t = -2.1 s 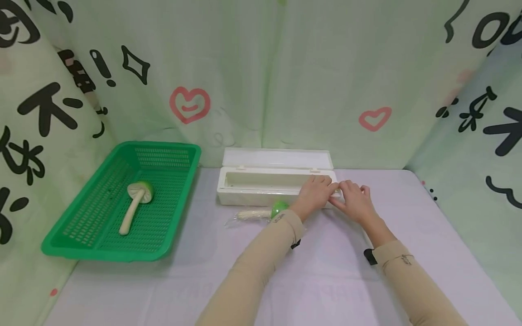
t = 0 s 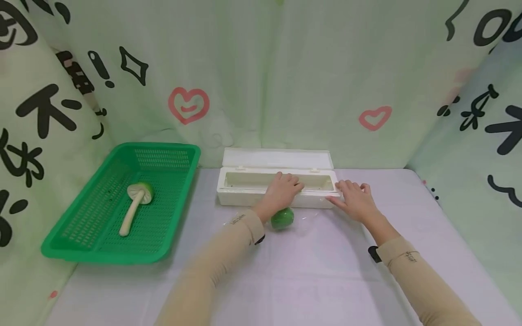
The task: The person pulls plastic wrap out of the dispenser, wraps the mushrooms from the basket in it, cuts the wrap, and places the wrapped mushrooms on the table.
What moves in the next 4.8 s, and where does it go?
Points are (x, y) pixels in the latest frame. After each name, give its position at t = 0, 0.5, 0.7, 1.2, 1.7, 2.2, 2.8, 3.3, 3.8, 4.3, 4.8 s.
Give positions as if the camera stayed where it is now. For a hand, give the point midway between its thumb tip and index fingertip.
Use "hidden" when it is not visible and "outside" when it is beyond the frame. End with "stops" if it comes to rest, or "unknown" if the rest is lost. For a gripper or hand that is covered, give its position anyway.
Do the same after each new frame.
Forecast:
green-capped toy mushroom: (277, 218) (277, 218) (277, 218) (277, 218) (277, 218) (277, 218) (269, 227) (268, 238) stops
sheet of clear plastic wrap: (299, 217) (299, 217) (299, 217) (299, 217) (299, 217) (282, 217) (281, 223) (280, 241) (275, 245) stops
left hand: (303, 189) (230, 184) (230, 184) (232, 183) (244, 189) (247, 191) (244, 206) (245, 231) (244, 235) (252, 230) (260, 223)
right hand: (338, 192) (336, 191) (337, 191) (336, 192) (337, 191) (337, 192) (335, 213) (324, 248) (317, 261) (309, 248) (307, 238)

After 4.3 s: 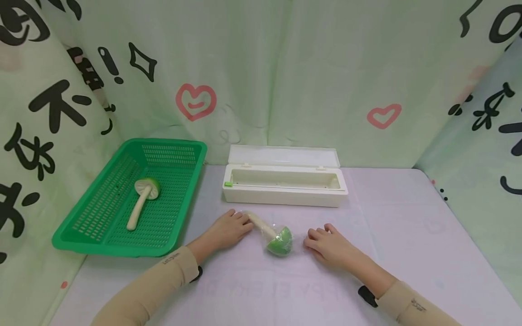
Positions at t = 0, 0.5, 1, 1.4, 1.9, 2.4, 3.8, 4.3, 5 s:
green-capped toy mushroom: (272, 235) (273, 236) (279, 233) (286, 226) (283, 224) stops
sheet of clear plastic wrap: (280, 239) (282, 240) (281, 234) (286, 226) (280, 224) stops
left hand: (257, 228) (265, 221) (279, 225) (284, 222) (258, 221) (255, 219) (272, 221) stops
right hand: (314, 247) (313, 237) (296, 231) (297, 225) (299, 224) (298, 224) (315, 225) (309, 220) (291, 221)

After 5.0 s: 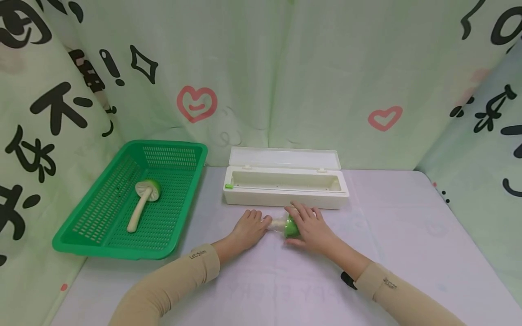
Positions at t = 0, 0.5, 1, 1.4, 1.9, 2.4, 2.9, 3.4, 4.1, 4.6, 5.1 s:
left hand: (273, 223) (272, 224) (272, 224) (272, 224) (272, 224) (272, 224) (287, 214) (289, 219) (287, 228) (286, 224) (284, 222)
right hand: (291, 223) (288, 225) (300, 222) (312, 222) (310, 222) (295, 224) stops

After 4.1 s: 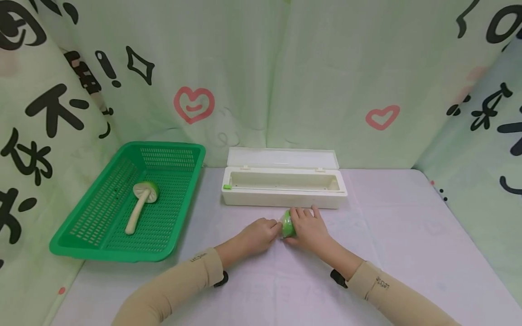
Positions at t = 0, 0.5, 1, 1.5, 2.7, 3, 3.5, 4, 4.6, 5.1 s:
green-capped toy mushroom: (285, 225) (286, 224) (285, 224) (283, 223) (280, 223) (295, 219) (378, 218) (415, 220) stops
sheet of clear plastic wrap: (285, 225) (285, 225) (284, 225) (281, 225) (279, 224) (294, 219) (377, 218) (413, 220) stops
left hand: (285, 228) (285, 224) (283, 221) (280, 220) (268, 223) (282, 222) (351, 220) (386, 223) (381, 224) (381, 223)
right hand: (295, 224) (295, 224) (294, 224) (294, 224) (295, 225) (311, 219) (384, 219) (418, 223) (418, 220) (417, 218)

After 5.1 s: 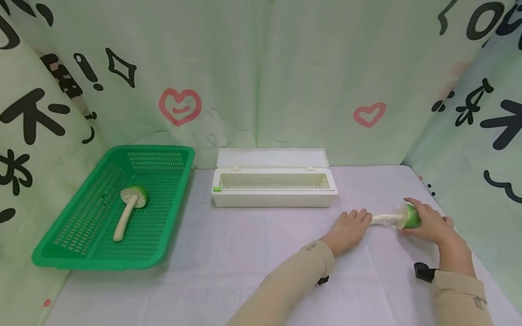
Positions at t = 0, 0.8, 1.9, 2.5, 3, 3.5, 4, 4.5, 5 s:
green-capped toy mushroom: (397, 218) (409, 242) stops
sheet of clear plastic wrap: (396, 218) (409, 242) stops
left hand: (371, 220) (288, 182) (243, 188) (241, 184) (238, 178) (237, 179) (236, 185) (235, 187) (234, 190)
right hand: (406, 213) (381, 183) (320, 190) (326, 186) (331, 178) (335, 183) (338, 187) (342, 189) (345, 193)

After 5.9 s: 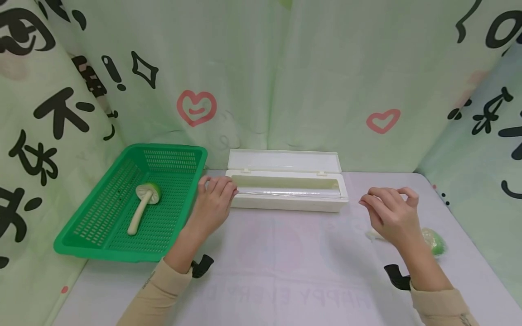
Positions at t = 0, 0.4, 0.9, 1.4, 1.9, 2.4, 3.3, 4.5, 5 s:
sheet of clear plastic wrap: (295, 195) (297, 195) (299, 197) (300, 202) (299, 219) (296, 245) (290, 245) (287, 246) (286, 246)
left hand: (242, 189) (243, 189) (241, 192) (239, 198) (239, 226) (245, 266) (248, 275) (227, 241) (161, 162)
right hand: (367, 198) (375, 199) (384, 200) (393, 206) (395, 232) (375, 278) (353, 286) (347, 281) (347, 281)

